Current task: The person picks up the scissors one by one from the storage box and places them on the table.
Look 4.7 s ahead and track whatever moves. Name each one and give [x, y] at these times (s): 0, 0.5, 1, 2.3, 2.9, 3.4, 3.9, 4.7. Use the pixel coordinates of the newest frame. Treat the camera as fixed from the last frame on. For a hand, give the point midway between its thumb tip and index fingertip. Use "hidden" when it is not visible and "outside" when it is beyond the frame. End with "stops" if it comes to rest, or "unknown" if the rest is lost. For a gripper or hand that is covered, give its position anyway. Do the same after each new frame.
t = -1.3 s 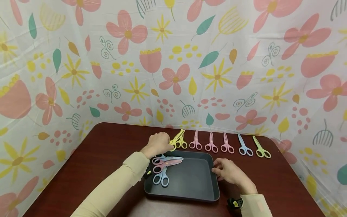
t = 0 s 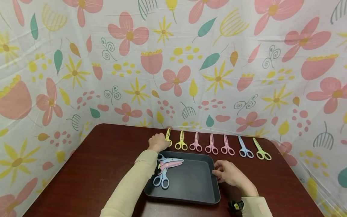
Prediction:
left hand: [172, 144] [173, 144] [172, 144] [171, 150] [168, 165] [163, 169] stops

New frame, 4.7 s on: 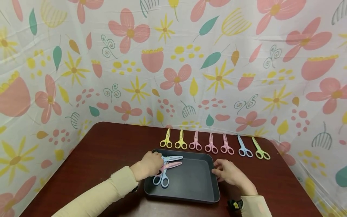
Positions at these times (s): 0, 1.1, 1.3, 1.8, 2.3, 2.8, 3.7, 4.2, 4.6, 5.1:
pink scissors: [166, 166] [167, 159] [163, 152] [154, 139] stops
left hand: [164, 170] [162, 163] [160, 157] [154, 146] [154, 143] [157, 142] [156, 142] [157, 141] [158, 141] [166, 152]

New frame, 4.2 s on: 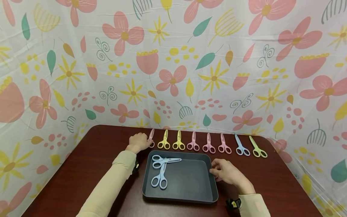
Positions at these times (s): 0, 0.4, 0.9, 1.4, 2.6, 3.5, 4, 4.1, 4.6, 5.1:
light blue scissors: [164, 160] [164, 160] [164, 160] [165, 160] [167, 160] [155, 145] [140, 137] [139, 137] stops
left hand: [154, 142] [156, 142] [164, 153] [163, 161] [163, 165] [153, 152] [142, 143] stops

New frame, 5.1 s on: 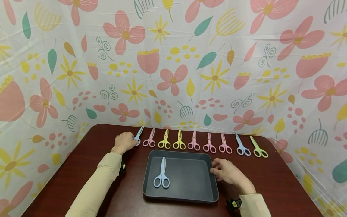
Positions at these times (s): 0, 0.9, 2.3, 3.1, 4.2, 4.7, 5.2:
left hand: [140, 143] [140, 142] [158, 149] [170, 177] [170, 184] [171, 183] [168, 184]

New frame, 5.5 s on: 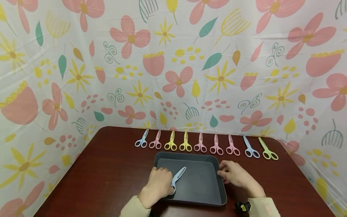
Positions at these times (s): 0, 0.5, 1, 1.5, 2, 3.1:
light blue scissors: [174, 180] [166, 171] [151, 159] [135, 149] [127, 140] [126, 138]
left hand: [174, 187] [166, 178] [150, 166] [137, 157] [131, 148] [128, 143]

